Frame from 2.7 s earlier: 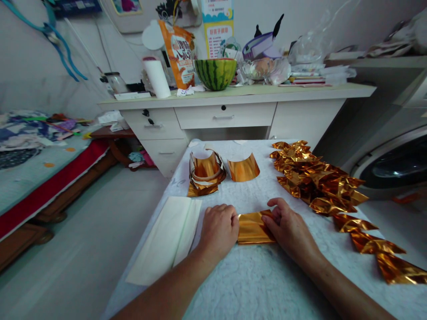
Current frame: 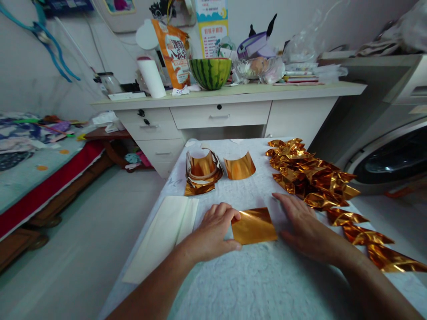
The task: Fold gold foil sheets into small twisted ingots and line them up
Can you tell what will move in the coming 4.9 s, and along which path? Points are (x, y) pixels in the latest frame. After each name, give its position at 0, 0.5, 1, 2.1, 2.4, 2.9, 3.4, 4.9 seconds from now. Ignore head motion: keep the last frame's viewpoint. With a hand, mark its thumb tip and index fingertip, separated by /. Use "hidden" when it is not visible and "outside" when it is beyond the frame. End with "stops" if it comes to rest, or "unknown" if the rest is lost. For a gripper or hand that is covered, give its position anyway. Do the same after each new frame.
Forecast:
left hand: (238, 246)/(241, 224) (243, 258)/(241, 225) (239, 241)/(243, 244) (239, 230)/(235, 237) (235, 228)/(234, 235) (234, 228)/(233, 235) (233, 228)/(233, 234) (234, 232)/(234, 232)
right hand: (283, 227)/(273, 197) (268, 240)/(259, 235) (270, 232)/(263, 236) (268, 223)/(269, 230) (268, 223)/(271, 231) (267, 223)/(271, 230) (267, 222)/(271, 230) (245, 228)/(252, 223)

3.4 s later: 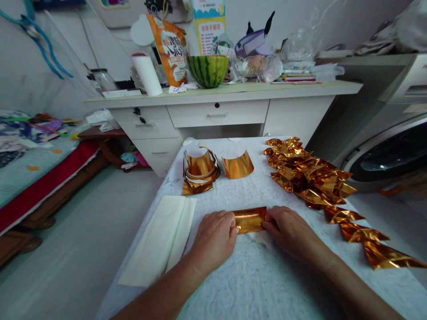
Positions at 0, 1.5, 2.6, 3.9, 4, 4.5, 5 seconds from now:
left hand: (231, 228)/(232, 233) (232, 231)/(233, 231) (230, 232)/(231, 230) (239, 225)/(241, 229) (238, 224)/(240, 229) stops
right hand: (265, 221)/(269, 228) (243, 227)/(250, 222) (272, 222)/(268, 216) (252, 224)/(250, 228) (253, 225)/(250, 228) (255, 228)/(254, 214) (262, 228)/(260, 220)

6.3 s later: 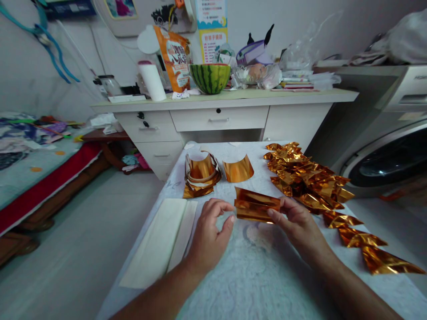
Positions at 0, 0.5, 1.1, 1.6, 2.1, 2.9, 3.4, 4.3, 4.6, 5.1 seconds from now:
gold foil sheet with white backing: (257, 205) (248, 211) (247, 211) (248, 215) (246, 222) (247, 228) stops
left hand: (232, 218)/(234, 212) (251, 236)/(253, 210) (234, 210)/(237, 206) (236, 212)/(236, 213) (229, 216)/(227, 207) (235, 229)/(250, 229) (241, 239)/(251, 231) stops
right hand: (268, 209)/(273, 215) (257, 222)/(250, 212) (265, 216)/(265, 209) (264, 212)/(266, 220) (262, 215)/(263, 218) (265, 221)/(255, 222) (275, 236)/(259, 227) (271, 253)/(254, 238) (263, 247)/(253, 240) (259, 248)/(254, 242)

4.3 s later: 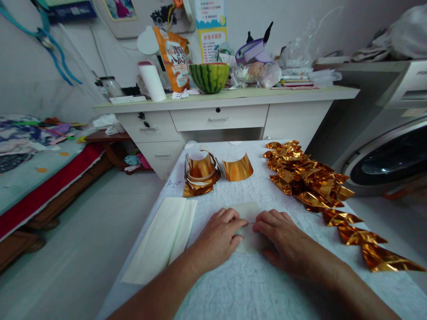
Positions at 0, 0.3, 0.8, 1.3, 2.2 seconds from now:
gold foil sheet with white backing: (247, 228) (247, 227) (247, 227) (246, 224) (247, 217)
left hand: (241, 238)/(250, 226) (241, 239)/(251, 226) (241, 239)/(250, 226) (254, 262)/(249, 233) (239, 225)/(245, 222)
right hand: (270, 250)/(253, 236) (263, 245)/(253, 238) (259, 246)/(254, 240) (259, 237)/(256, 241) (261, 218)/(261, 230)

